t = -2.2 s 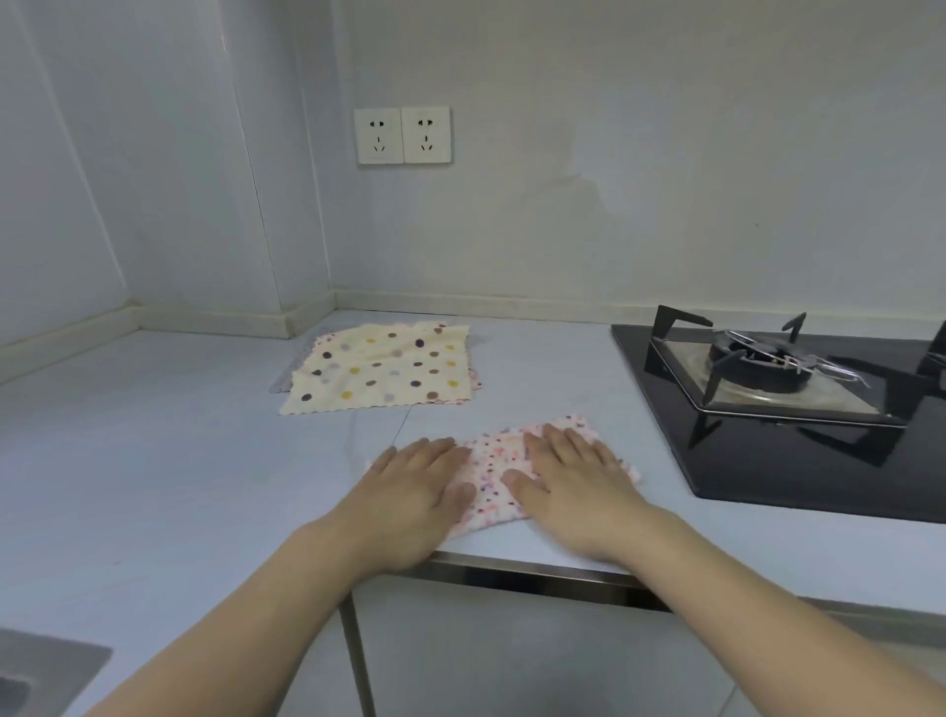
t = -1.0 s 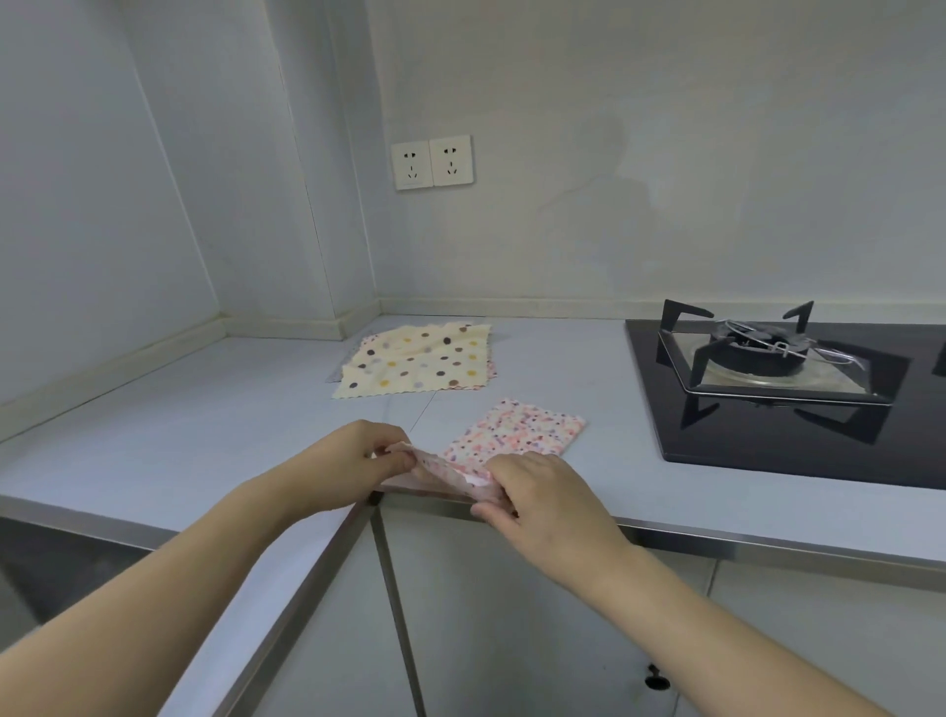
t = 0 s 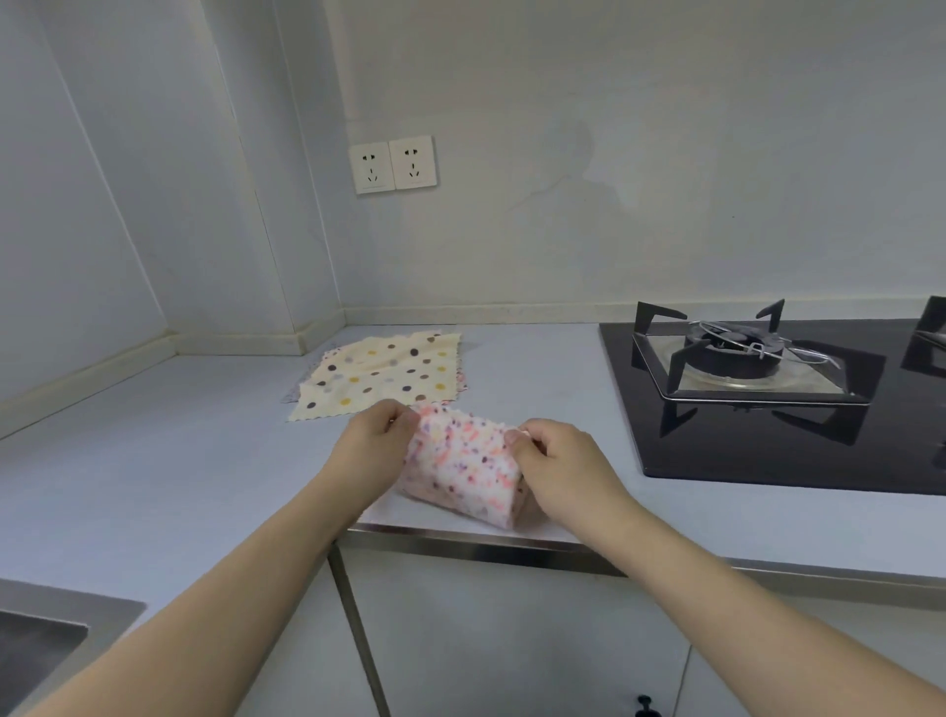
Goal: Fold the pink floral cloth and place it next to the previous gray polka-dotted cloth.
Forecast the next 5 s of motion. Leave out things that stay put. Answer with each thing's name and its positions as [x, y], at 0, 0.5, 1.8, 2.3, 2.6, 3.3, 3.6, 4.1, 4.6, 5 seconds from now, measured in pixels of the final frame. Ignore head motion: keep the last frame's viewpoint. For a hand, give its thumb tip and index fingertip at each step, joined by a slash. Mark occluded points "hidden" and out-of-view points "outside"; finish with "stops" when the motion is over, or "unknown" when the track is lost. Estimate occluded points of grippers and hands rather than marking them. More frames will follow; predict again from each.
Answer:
pink floral cloth: [463, 466] [492, 461] [538, 436] [614, 415] [678, 327] outside outside outside outside outside
left hand: [408, 409]/[420, 431] [449, 409]/[447, 415] [510, 392]/[502, 414] [577, 346]/[573, 369] [639, 234]/[640, 259] outside outside outside outside outside
right hand: [509, 427]/[528, 469] [537, 424]/[548, 439] [600, 387]/[603, 365] [684, 347]/[669, 363] [743, 226]/[731, 249] outside outside outside outside outside

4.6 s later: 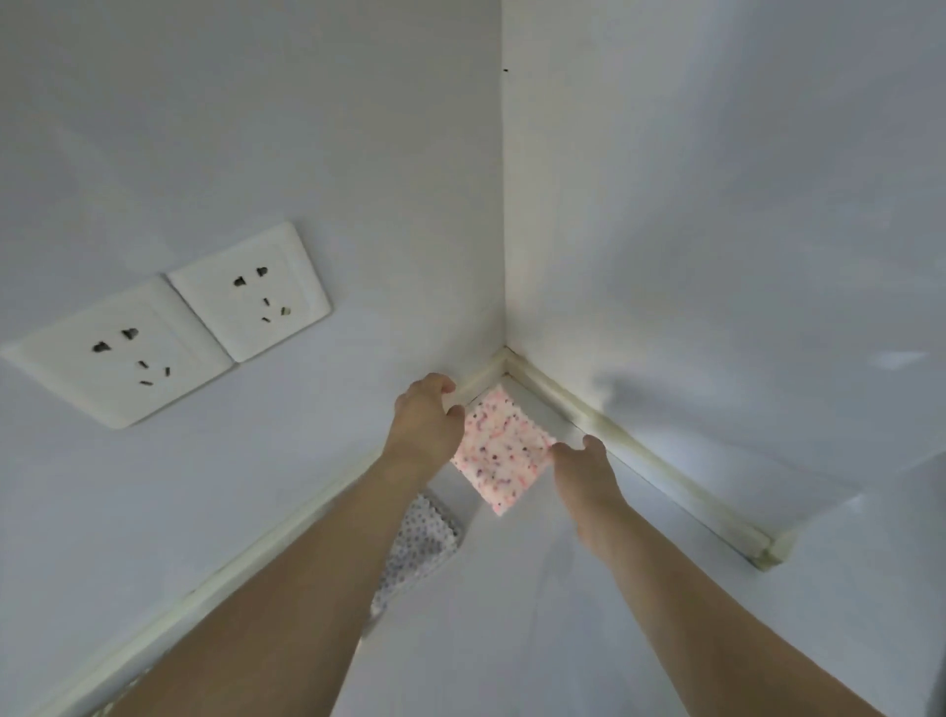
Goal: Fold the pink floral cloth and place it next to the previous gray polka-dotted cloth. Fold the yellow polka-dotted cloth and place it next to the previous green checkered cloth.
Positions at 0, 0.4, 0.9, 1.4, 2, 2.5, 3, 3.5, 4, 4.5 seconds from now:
left hand: [453, 404]/[454, 388] [438, 499]/[433, 470] outside unknown
right hand: [559, 448]/[581, 428] [518, 511]/[531, 463] outside unknown

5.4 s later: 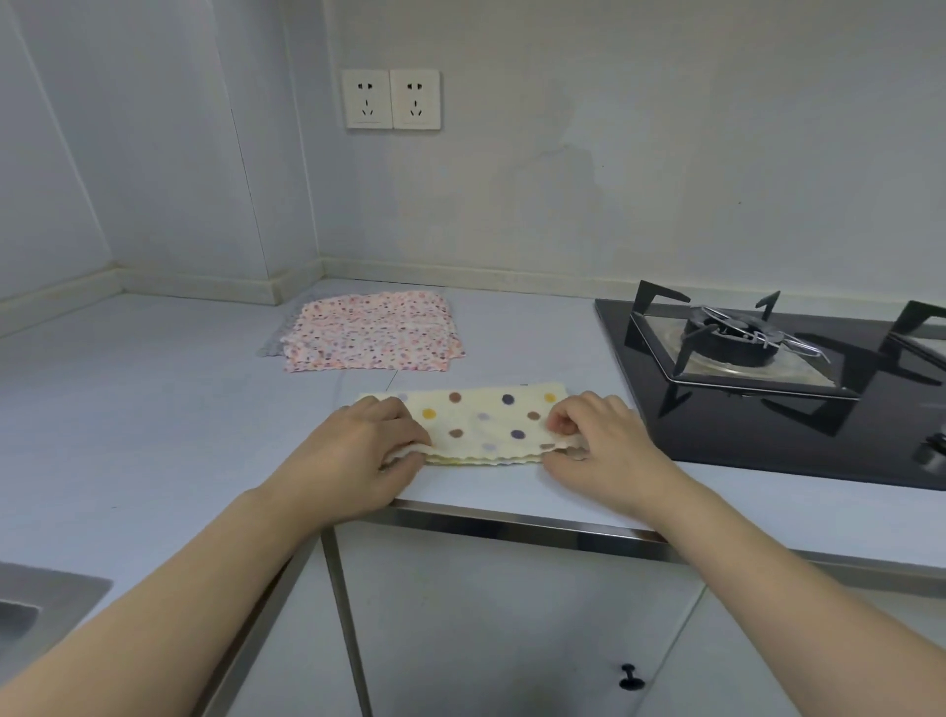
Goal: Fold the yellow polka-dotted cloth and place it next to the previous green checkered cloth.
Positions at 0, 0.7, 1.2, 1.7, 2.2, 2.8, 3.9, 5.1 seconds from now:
yellow polka-dotted cloth: [485, 423] [480, 423] [525, 432] [496, 448] [488, 446] [488, 448] [527, 436] [477, 437]
left hand: [420, 451]/[433, 443] [425, 395]/[401, 408] [421, 395]/[418, 373] [420, 409]/[413, 403] [413, 409]/[410, 405] [421, 414]/[418, 414] [519, 421]/[515, 398] [380, 416]/[406, 400]
right hand: [547, 451]/[548, 429] [572, 404]/[580, 412] [598, 341]/[603, 355] [575, 374]/[585, 386] [576, 375]/[586, 387] [580, 374]/[587, 385] [582, 368]/[590, 390] [528, 405]/[524, 365]

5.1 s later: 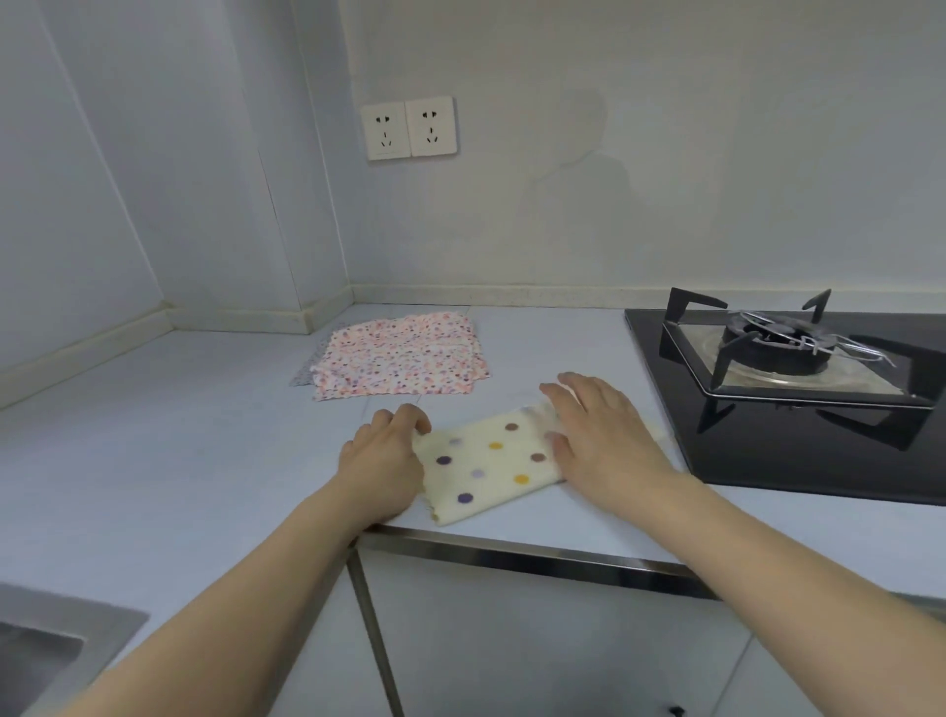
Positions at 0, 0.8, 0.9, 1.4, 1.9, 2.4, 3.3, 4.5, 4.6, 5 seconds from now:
yellow polka-dotted cloth: [506, 458] [526, 477] [525, 477] [532, 463] [563, 448] [584, 450] [567, 474] [668, 292] [728, 226] outside
left hand: [402, 443]/[428, 426] [386, 481]/[392, 491] [376, 481]/[386, 492] [432, 496]/[446, 474] [543, 394]/[539, 393] [563, 413]/[556, 401] [531, 447]/[512, 441] [611, 248]/[610, 275] [662, 178]/[661, 208] outside
right hand: [551, 428]/[546, 385] [538, 570]/[509, 575] [539, 565]/[510, 568] [500, 475]/[509, 495] [628, 404]/[629, 416] [642, 424]/[634, 422] [589, 423]/[601, 429] [716, 270]/[695, 279] [784, 206]/[759, 221] outside

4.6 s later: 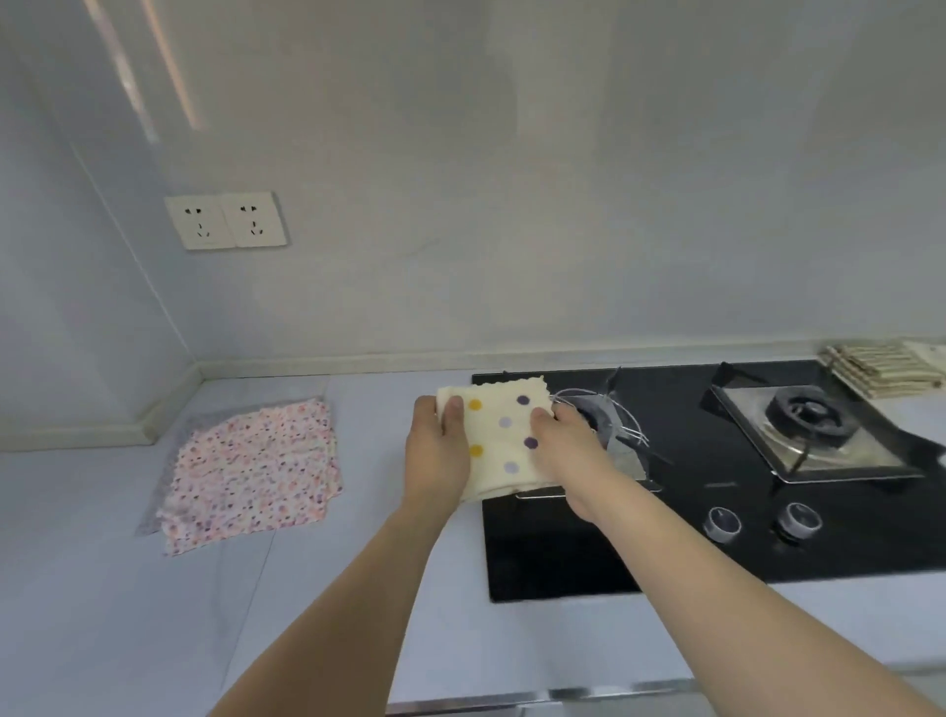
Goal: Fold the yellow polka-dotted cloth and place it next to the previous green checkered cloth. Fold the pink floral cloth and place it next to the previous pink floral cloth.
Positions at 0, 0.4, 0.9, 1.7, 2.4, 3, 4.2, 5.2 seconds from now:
yellow polka-dotted cloth: [498, 438] [744, 385] outside outside outside outside hidden hidden
left hand: [448, 394]/[452, 410] [685, 327]/[677, 350] [931, 332]/[932, 333] outside outside [849, 363]/[824, 347] [238, 500]/[248, 484] [200, 507]/[205, 513]
right hand: [542, 409]/[529, 411] [796, 365]/[773, 372] outside outside outside [916, 350]/[894, 322] [352, 454]/[342, 447] [295, 464]/[290, 478]

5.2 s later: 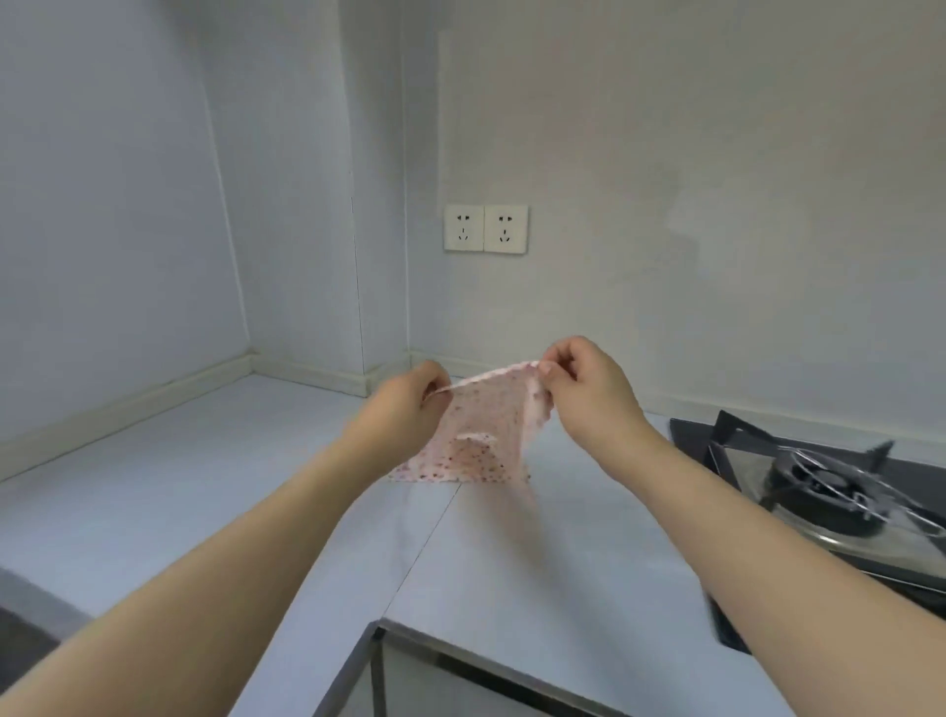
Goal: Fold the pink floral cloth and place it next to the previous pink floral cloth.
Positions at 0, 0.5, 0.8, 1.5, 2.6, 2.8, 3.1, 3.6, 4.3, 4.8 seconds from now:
pink floral cloth: [480, 418] [542, 519] [505, 548] [507, 544] [492, 550] [520, 558] [532, 571] [497, 558] [489, 554] [503, 546]
left hand: [446, 389]/[446, 398] [510, 349]/[500, 365] [467, 408]/[466, 418] [457, 607]/[470, 588] [447, 536]/[439, 532] [440, 512]/[432, 531] [456, 518]/[446, 545] [434, 514]/[437, 526] [350, 589]/[398, 604] [496, 518]/[486, 530]
right hand: [548, 361]/[542, 370] [702, 375]/[711, 382] [604, 435]/[605, 452] [597, 602]/[573, 570] [584, 571]/[581, 577] [615, 554]/[617, 562] [626, 538]/[627, 559] [526, 563]/[532, 513] outside/[460, 666] [575, 547]/[581, 583]

